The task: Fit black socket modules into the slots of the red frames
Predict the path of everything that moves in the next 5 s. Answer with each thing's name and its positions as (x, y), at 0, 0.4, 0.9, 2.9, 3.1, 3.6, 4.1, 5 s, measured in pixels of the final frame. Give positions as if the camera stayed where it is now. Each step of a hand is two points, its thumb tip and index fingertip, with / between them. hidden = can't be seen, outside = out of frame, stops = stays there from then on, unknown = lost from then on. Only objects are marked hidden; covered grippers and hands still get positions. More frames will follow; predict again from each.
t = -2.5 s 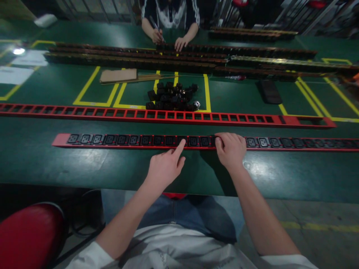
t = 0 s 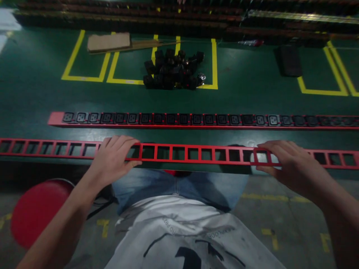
long red slotted frame: (177, 153) (177, 150) (166, 148) stops
long red slotted frame: (203, 120) (203, 120) (205, 120) (184, 83) (183, 83) (183, 77) (184, 77) (187, 78)
left hand: (141, 158)/(138, 143) (144, 157)/(142, 143) (149, 129)/(147, 113) (169, 99)/(173, 70) (167, 92)/(173, 71) (167, 88)/(172, 69) (172, 90)/(177, 69) unknown
right hand: (256, 162)/(256, 150) (247, 161)/(245, 148) (281, 125)/(289, 115) (199, 75)/(202, 89) (198, 72)/(201, 84) (203, 94)/(205, 75) (211, 87)/(215, 72) (216, 91)/(219, 78)

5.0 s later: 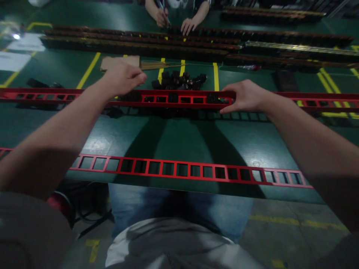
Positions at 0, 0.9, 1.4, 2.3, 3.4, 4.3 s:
long red slotted frame: (191, 99) (188, 103) (189, 103) (191, 94) (185, 148) (174, 153)
right hand: (218, 111)/(221, 100) (216, 116)/(219, 104) (215, 115)/(217, 102) (217, 111)/(207, 92) (210, 155)/(215, 154) (198, 160)/(202, 164)

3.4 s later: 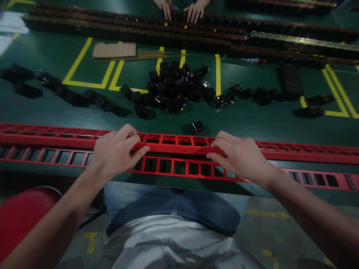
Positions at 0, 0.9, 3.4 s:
long red slotted frame: (183, 144) (171, 150) (178, 151)
left hand: (147, 146)/(137, 149) (139, 148)/(131, 154) (133, 94)/(120, 76)
right hand: (209, 152)/(214, 151) (196, 158)/(200, 162) unknown

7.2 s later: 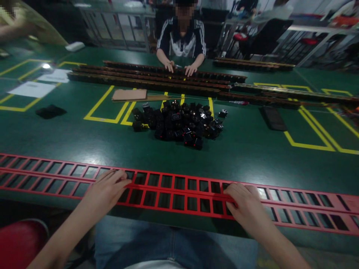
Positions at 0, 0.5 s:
long red slotted frame: (175, 202) (179, 177)
long red slotted frame: (181, 183) (183, 162)
left hand: (123, 184)/(131, 181) (131, 164)/(137, 164)
right hand: (232, 198)/(223, 196) (227, 173)/(223, 173)

